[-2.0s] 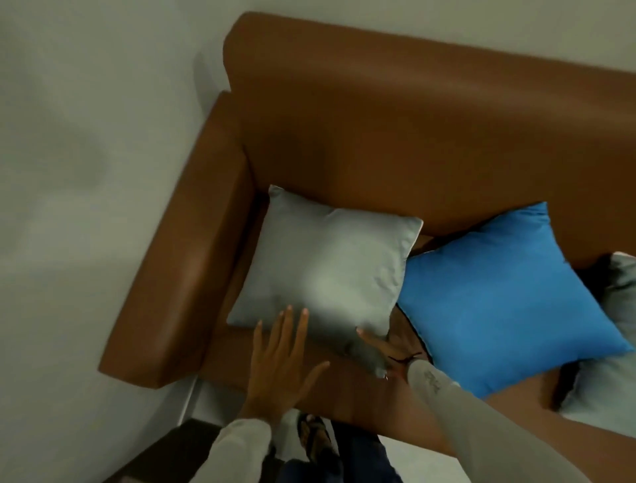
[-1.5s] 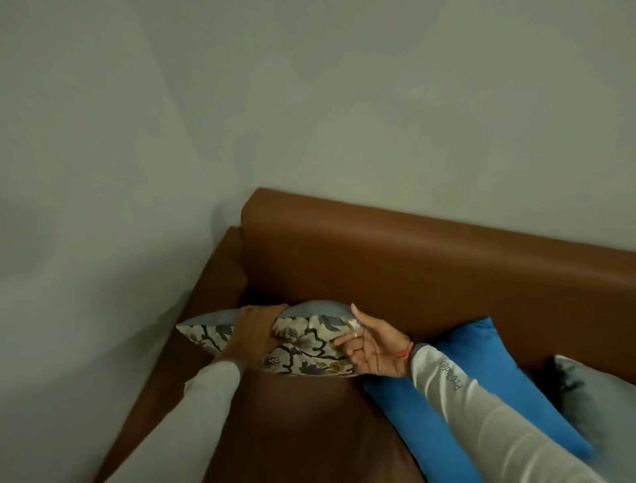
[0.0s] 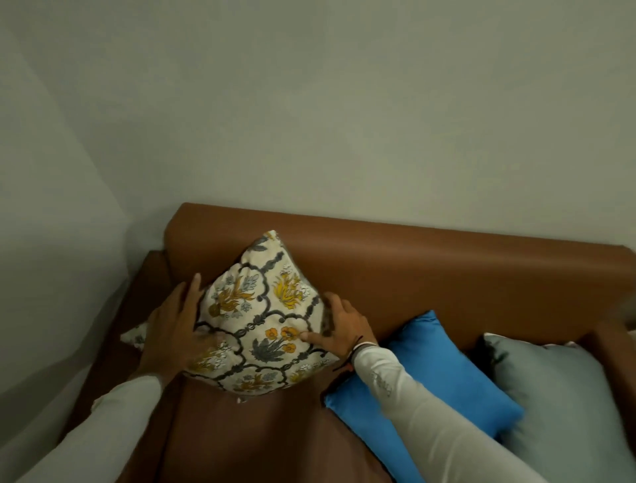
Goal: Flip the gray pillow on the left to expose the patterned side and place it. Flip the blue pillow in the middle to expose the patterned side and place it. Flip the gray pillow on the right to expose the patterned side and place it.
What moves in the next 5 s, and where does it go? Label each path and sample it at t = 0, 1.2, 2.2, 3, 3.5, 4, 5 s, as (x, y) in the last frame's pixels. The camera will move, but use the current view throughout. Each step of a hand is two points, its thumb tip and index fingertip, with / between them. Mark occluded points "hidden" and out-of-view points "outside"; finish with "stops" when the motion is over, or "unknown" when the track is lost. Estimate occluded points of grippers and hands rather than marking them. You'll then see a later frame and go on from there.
gray and floral reversible pillow: (253, 321) (228, 326) stops
blue fan-patterned reversible pillow: (427, 388) (432, 419) (443, 378) (443, 344) stops
gray and floral reversible pillow: (561, 410) (561, 410) (561, 410) (561, 410) (561, 410) (564, 420) outside
left hand: (236, 334)/(198, 280) outside/(411, 438) (457, 398)/(418, 336) (465, 358)/(427, 316) (572, 464)/(516, 413) (564, 432)/(554, 440) outside/(628, 359)
right hand: (301, 335)/(325, 296) (468, 459)/(469, 457) (503, 401)/(497, 356) (509, 357)/(504, 316) (603, 447)/(603, 411) outside/(602, 460) outside

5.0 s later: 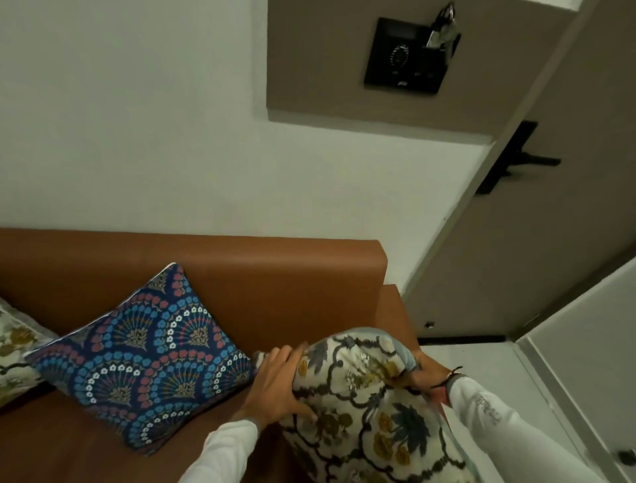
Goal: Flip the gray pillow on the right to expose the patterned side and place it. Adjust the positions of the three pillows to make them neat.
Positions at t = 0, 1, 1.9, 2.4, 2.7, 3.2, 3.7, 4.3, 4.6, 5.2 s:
gray and floral reversible pillow: (18, 351) (18, 351) (18, 351) (18, 351) (18, 351) (18, 351) (18, 351) (18, 351) (18, 351) outside
blue fan-patterned reversible pillow: (147, 361) (147, 361) (155, 361) (135, 364) (132, 357) (132, 346) (144, 346) (138, 339) (143, 335) (143, 335)
gray and floral reversible pillow: (373, 416) (322, 345) (344, 342) (345, 347) (351, 348) (358, 347) (354, 351) stops
left hand: (320, 415)/(303, 344) (319, 318)/(292, 308) (178, 299)/(172, 276) (129, 290)/(123, 289) (126, 274)/(124, 280) (140, 279)/(127, 260) (96, 354)/(81, 307) (87, 355)/(64, 308) outside outside
right hand: (392, 389)/(385, 374) (357, 286)/(356, 288) (281, 338)/(280, 306) (275, 342)/(271, 312) (275, 340)/(273, 309) (250, 355)/(260, 309) (160, 355)/(189, 311) (160, 349)/(196, 301) (79, 342)/(101, 301) outside

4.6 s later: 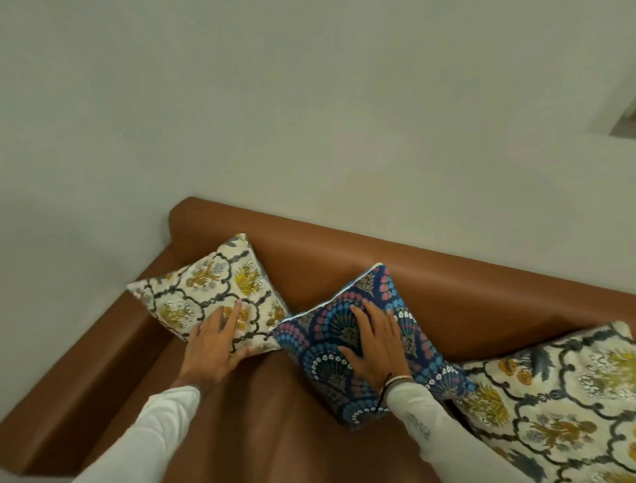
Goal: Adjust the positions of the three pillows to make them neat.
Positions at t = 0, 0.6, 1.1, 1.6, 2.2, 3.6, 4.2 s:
gray and floral reversible pillow: (217, 299) (234, 315) (229, 312) (208, 297) (206, 295) (206, 295) hidden
blue fan-patterned reversible pillow: (366, 347) (366, 347) (366, 347) (358, 344) (370, 345) (367, 343) (363, 333)
gray and floral reversible pillow: (556, 418) (556, 418) (556, 418) (556, 418) (556, 418) (556, 418) (530, 429)
left hand: (252, 341)/(234, 298) (184, 302)/(170, 266) (177, 291)/(165, 270) (249, 318)/(257, 277) (249, 316)/(260, 280) (369, 344)/(348, 275) (517, 419)/(506, 351)
right hand: (340, 346)/(354, 309) (212, 270)/(232, 241) (211, 273)/(221, 243) (303, 329)/(322, 301) (326, 315)/(348, 298) (427, 372)/(446, 329) (599, 448)/outside

